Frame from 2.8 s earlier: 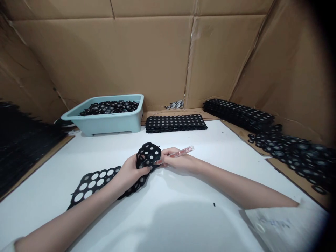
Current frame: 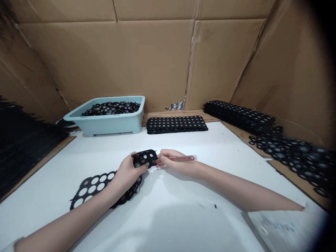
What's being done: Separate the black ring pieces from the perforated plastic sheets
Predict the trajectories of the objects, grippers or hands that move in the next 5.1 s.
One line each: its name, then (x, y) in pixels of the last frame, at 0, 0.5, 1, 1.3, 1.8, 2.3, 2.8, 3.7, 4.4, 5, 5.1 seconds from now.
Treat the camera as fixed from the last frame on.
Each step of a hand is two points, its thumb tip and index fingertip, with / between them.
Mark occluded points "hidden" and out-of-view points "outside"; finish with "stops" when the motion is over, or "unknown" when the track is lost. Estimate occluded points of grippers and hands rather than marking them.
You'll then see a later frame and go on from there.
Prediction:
pink translucent trimming tool: (177, 159) (176, 159) (177, 159) (176, 160) (176, 164) (176, 165) stops
right hand: (160, 157)/(162, 164) (160, 158)/(162, 166) (159, 159)/(160, 166) (161, 156)/(162, 164) (161, 161)/(162, 168) (161, 162)/(162, 169) (161, 162)/(164, 169) (160, 163)/(164, 170) stops

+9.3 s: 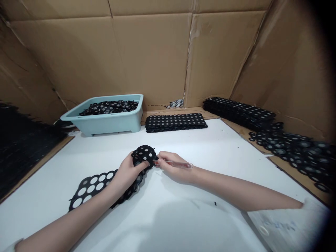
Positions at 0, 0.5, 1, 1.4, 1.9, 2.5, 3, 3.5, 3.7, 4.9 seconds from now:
black perforated ring sheet: (131, 187) (131, 187) (131, 188) (130, 188) (131, 188) (130, 185) (130, 185) (131, 186) (132, 186) (119, 183)
pink translucent trimming tool: (174, 163) (174, 164) (174, 165) (173, 165) (174, 166) (176, 157) (177, 155) (178, 157) (178, 158) hidden
left hand: (150, 159)/(148, 156) (151, 159)/(149, 162) (148, 161)/(148, 162) (148, 162)/(148, 163) (147, 162)/(146, 165) (148, 159)/(146, 162) (146, 160)/(146, 161) (147, 159)/(146, 158) (148, 160)/(147, 158) (147, 168)/(147, 163)
right hand: (160, 159)/(163, 167) (159, 160)/(165, 167) (159, 162)/(164, 169) (159, 163)/(164, 169) (159, 162)/(165, 169) (161, 153)/(162, 163) (163, 150)/(164, 161) (163, 153)/(165, 161) (162, 154)/(164, 162) unknown

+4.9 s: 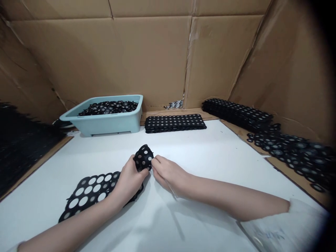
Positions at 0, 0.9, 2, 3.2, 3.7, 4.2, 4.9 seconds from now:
black perforated ring sheet: (118, 183) (124, 192) (125, 195) stops
pink translucent trimming tool: hidden (173, 157) (174, 166) (174, 158) (174, 158) (174, 161) (174, 164)
left hand: (146, 169)/(147, 163) (149, 166)/(143, 169) (148, 168)/(145, 160) (146, 170)/(146, 163) (146, 170)/(146, 163) stops

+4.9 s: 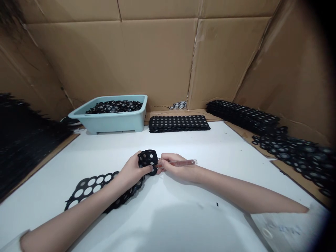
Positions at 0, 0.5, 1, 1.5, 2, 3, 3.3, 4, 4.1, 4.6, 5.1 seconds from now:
pink translucent trimming tool: (178, 163) (178, 163) (178, 163) (178, 164) (178, 164) (178, 166) (178, 171) (179, 168) (179, 167) (179, 165) (175, 174)
right hand: (162, 161)/(159, 170) (162, 163)/(158, 170) (161, 164)/(157, 170) (162, 164)/(159, 172) (163, 164)/(159, 172) (163, 166)/(158, 172) (162, 169)/(163, 174) unknown

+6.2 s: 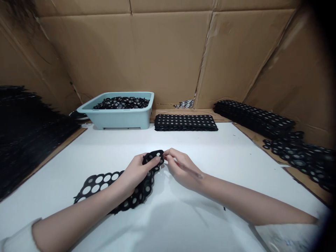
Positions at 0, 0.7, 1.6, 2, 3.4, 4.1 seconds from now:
black perforated ring sheet: (138, 190) (140, 187) (141, 191) (141, 190) (130, 186) (104, 162)
pink translucent trimming tool: (184, 167) (188, 162) (191, 158) (190, 159) (184, 150) (168, 139)
left hand: (160, 157)/(162, 160) (156, 153)/(157, 155) (158, 156)/(161, 158) (156, 154)/(157, 154) (144, 146)/(145, 143) (124, 101)/(131, 102)
right hand: (168, 156)/(163, 160) (171, 150)/(162, 154) (171, 151)/(161, 153) (172, 148)/(163, 153) (187, 143)/(183, 143) (123, 101)/(123, 108)

